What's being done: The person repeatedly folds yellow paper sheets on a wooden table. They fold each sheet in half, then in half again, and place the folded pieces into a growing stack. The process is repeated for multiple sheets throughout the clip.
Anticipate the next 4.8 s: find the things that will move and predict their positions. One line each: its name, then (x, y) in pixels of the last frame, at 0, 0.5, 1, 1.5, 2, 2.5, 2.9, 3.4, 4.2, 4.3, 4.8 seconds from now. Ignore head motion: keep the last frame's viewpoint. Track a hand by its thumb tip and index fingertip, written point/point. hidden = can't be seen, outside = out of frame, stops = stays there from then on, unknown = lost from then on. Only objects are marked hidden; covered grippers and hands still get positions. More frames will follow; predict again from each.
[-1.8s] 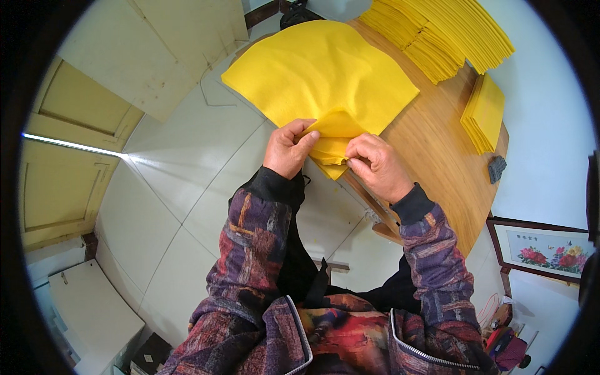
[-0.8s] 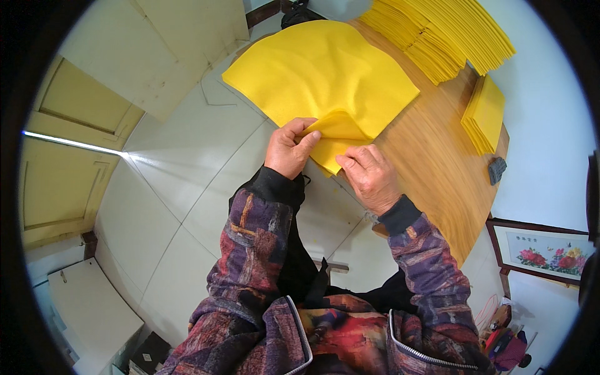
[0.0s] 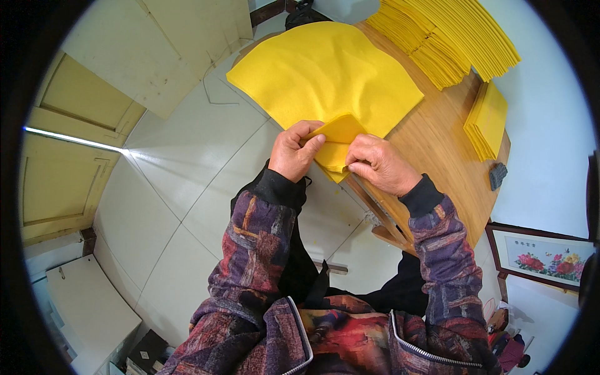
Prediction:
right hand: (352, 167)/(354, 164) (351, 167)/(352, 164) (356, 142)/(358, 147) (347, 175)/(346, 168) (347, 165)/(349, 161) (350, 156)/(355, 157) (360, 150)/(363, 146) (351, 169)/(350, 164) (353, 165)/(354, 165) (353, 166)/(354, 165) (349, 162)/(352, 163)

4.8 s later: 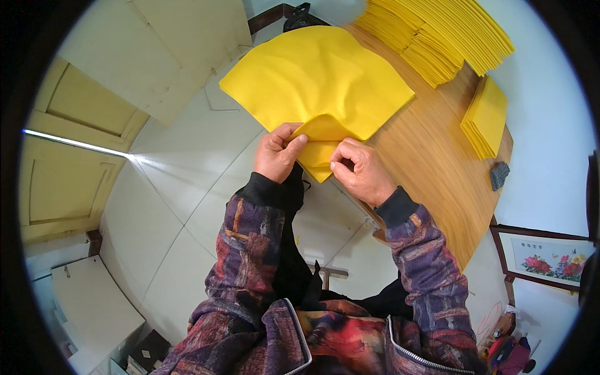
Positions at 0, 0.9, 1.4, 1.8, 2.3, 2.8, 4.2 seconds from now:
left hand: (305, 137)/(309, 130) (309, 137)/(313, 131) (306, 134)/(315, 132) (312, 142)/(315, 133) (295, 142)/(303, 132) (285, 139)/(289, 130) (317, 140)/(319, 136)
right hand: (335, 164)/(339, 164) (337, 165)/(337, 161) (339, 156)/(343, 154) (340, 136)/(344, 137) (420, 170)/(420, 165) (487, 180)/(490, 177) (349, 179)/(343, 155)

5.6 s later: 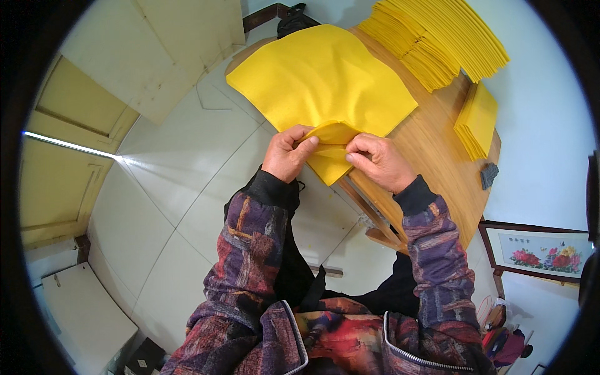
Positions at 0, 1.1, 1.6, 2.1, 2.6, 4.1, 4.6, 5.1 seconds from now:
right hand: (350, 157)/(353, 157) (353, 133)/(356, 133) (346, 177)/(343, 169) (348, 167)/(348, 165) (351, 159)/(352, 159) (347, 169)/(349, 167) (344, 170)/(342, 165) (344, 155)/(350, 154)

